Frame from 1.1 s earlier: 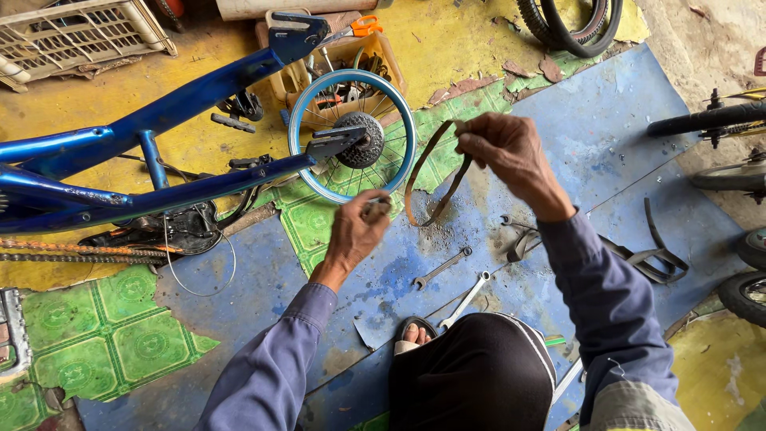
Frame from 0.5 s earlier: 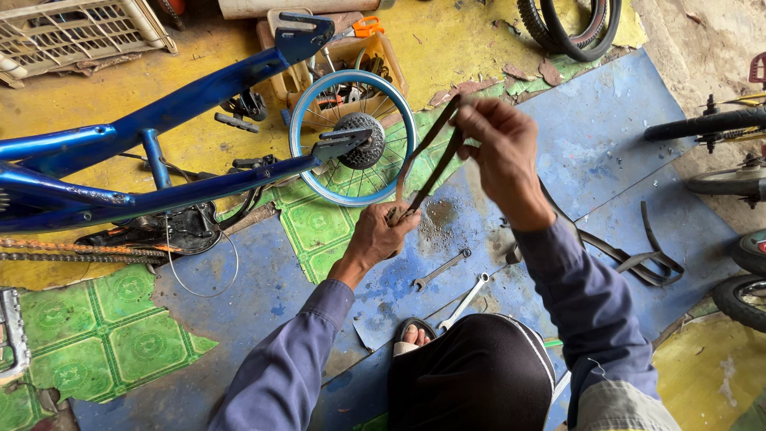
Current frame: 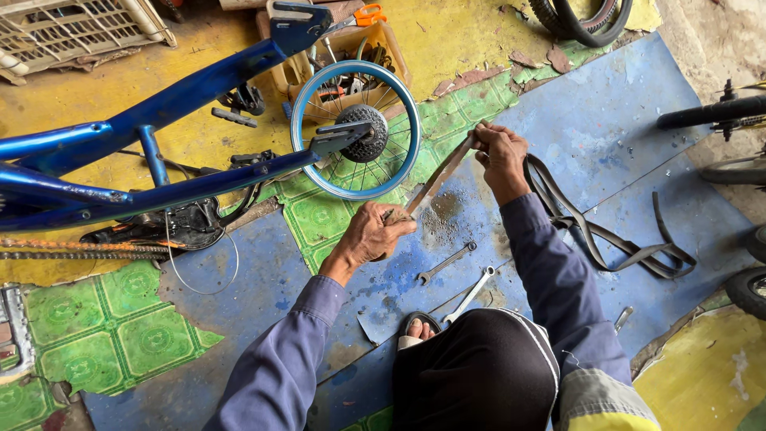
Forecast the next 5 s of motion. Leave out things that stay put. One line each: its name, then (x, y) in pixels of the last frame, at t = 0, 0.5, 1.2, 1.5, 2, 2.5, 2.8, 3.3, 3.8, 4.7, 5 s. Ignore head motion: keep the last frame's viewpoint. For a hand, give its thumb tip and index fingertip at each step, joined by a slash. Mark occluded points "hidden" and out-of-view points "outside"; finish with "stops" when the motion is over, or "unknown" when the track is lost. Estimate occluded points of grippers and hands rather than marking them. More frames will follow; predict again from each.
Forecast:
brown rubber rim strip loop: (438, 177) (438, 179) (434, 178) (441, 178) (455, 139) (430, 197) (425, 199) (407, 227) (312, 197) hidden hidden
small brown rag: (394, 219) (378, 223) (368, 229) (367, 232) (362, 238) (354, 246) (355, 239) (345, 245) (329, 250) (346, 220) (352, 210)
left hand: (409, 230)/(413, 229) (391, 233)/(392, 231) (386, 233)/(384, 231) (382, 239)/(386, 227) (365, 216)/(370, 217) (357, 198)/(357, 229) (355, 196)/(359, 221) (338, 210)/(349, 229) (322, 218)/(332, 240) (350, 228)/(348, 242) (334, 188)/(349, 200)
right hand: (477, 123)/(480, 124) (480, 125)/(481, 125) (489, 122)/(489, 123) (498, 121)/(495, 120) (465, 144)/(460, 141) (454, 165)/(450, 165) (448, 206)/(446, 202) (411, 213)/(413, 215) (346, 198)/(349, 203) outside (375, 222)/(365, 202)

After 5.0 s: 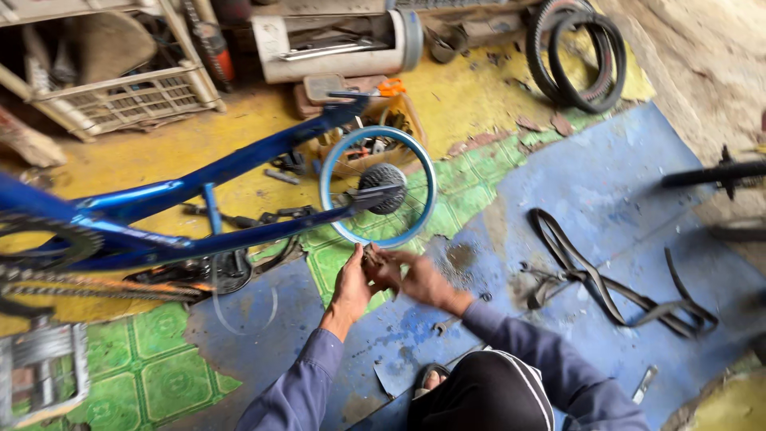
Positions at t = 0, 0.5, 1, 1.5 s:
small brown rag: (373, 260) (396, 284) (412, 294) (414, 303)
left hand: (358, 239)/(372, 251) (396, 270)/(402, 267) (404, 280)/(409, 281) (407, 286)/(412, 286)
right hand: (395, 272)/(386, 253) (400, 269)/(403, 272) (480, 283)/(486, 266) (539, 279)/(540, 273)

